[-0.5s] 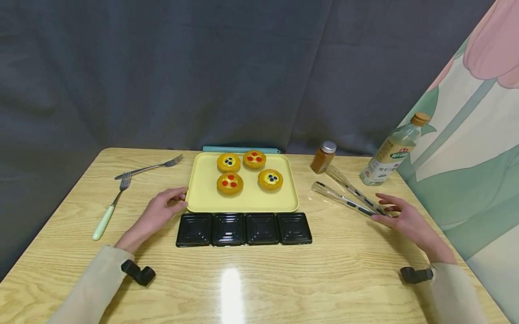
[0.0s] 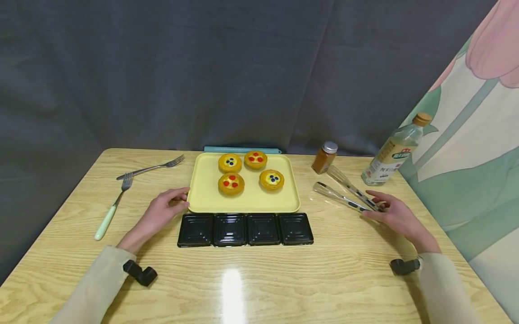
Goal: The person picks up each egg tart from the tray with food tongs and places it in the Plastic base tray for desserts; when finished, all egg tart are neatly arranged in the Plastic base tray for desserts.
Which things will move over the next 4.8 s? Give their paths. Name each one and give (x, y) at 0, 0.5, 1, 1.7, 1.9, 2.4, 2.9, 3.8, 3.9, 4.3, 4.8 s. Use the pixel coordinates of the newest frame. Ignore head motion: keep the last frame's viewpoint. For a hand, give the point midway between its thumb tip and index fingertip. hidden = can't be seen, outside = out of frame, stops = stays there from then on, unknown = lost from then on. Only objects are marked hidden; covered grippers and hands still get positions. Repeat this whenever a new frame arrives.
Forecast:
metal food tongs: (349, 195) (349, 194) (348, 194) (327, 196) (318, 196) (305, 192) (299, 192) (298, 192) (299, 192) (308, 196) (318, 205)
blueberry egg tart: (272, 180) (272, 180) (272, 180) (272, 180) (272, 180) (272, 180) (272, 180) (272, 180) (273, 181) (278, 184) (286, 190)
right hand: (369, 201) (366, 202) (366, 201) (343, 203) (336, 203) (323, 201) (317, 199) (318, 198) (319, 199) (327, 203) (339, 215)

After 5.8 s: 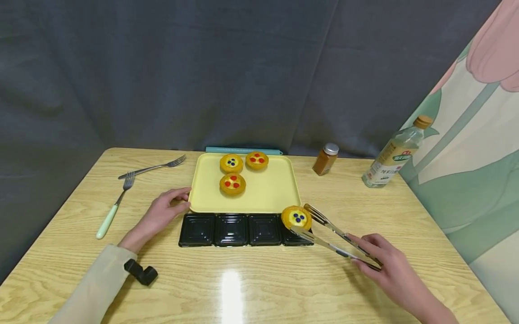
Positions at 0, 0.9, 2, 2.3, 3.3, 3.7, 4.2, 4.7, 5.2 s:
metal food tongs: (332, 238) (334, 240) (315, 207) (307, 194) (289, 175) (281, 170) stops
right hand: (355, 248) (355, 250) (336, 215) (326, 203) (309, 182) (301, 178) stops

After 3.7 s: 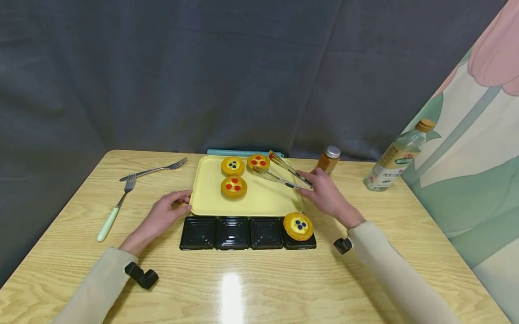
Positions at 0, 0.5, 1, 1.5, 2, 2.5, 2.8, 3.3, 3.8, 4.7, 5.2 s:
metal food tongs: (282, 173) (279, 171) (278, 170) (281, 171) (284, 176) (281, 175) (283, 177) (289, 181) (294, 191) (299, 219) (300, 231)
red berry egg tart: (258, 164) (258, 164) (258, 164) (261, 165) (262, 168) (261, 169) (263, 170) (266, 174) (268, 181) (267, 207) (266, 220)
right hand: (303, 180) (298, 177) (298, 177) (301, 179) (303, 182) (301, 182) (304, 184) (309, 190) (315, 200) (323, 228) (322, 241)

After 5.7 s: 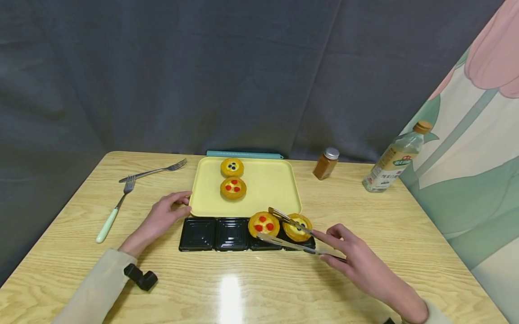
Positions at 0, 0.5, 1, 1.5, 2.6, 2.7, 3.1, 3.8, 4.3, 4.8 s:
metal food tongs: (298, 236) (299, 234) (297, 225) (286, 214) (264, 196) (264, 196) (260, 195) (260, 194) (264, 195) (263, 198)
right hand: (320, 244) (322, 242) (319, 235) (307, 222) (285, 205) (284, 204) (280, 204) (280, 205) (284, 205) (285, 210)

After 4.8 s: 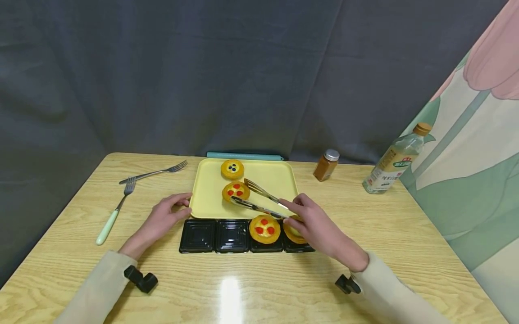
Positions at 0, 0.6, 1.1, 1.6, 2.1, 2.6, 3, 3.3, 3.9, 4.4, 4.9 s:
metal food tongs: (264, 200) (268, 214) (266, 226) (265, 232) (266, 232) (266, 212) (264, 197) (265, 192) (259, 181) (255, 179) (253, 176)
red berry egg tart: (236, 193) (236, 205) (233, 217) (232, 226) stops
right hand: (287, 212) (291, 223) (293, 234) (292, 240) (293, 240) (292, 222) (289, 208) (288, 202) (280, 190) (275, 186) (272, 182)

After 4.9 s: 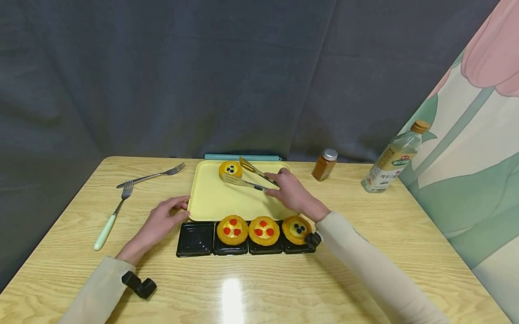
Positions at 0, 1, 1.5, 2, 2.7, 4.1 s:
metal food tongs: (251, 177) (252, 181) (255, 186) (243, 202) (234, 230) (264, 218)
blueberry egg tart: (230, 171) (230, 177) (229, 179) (213, 195) (199, 226) (196, 232)
right hand: (270, 183) (270, 189) (274, 194) (267, 210) (257, 236) (289, 230)

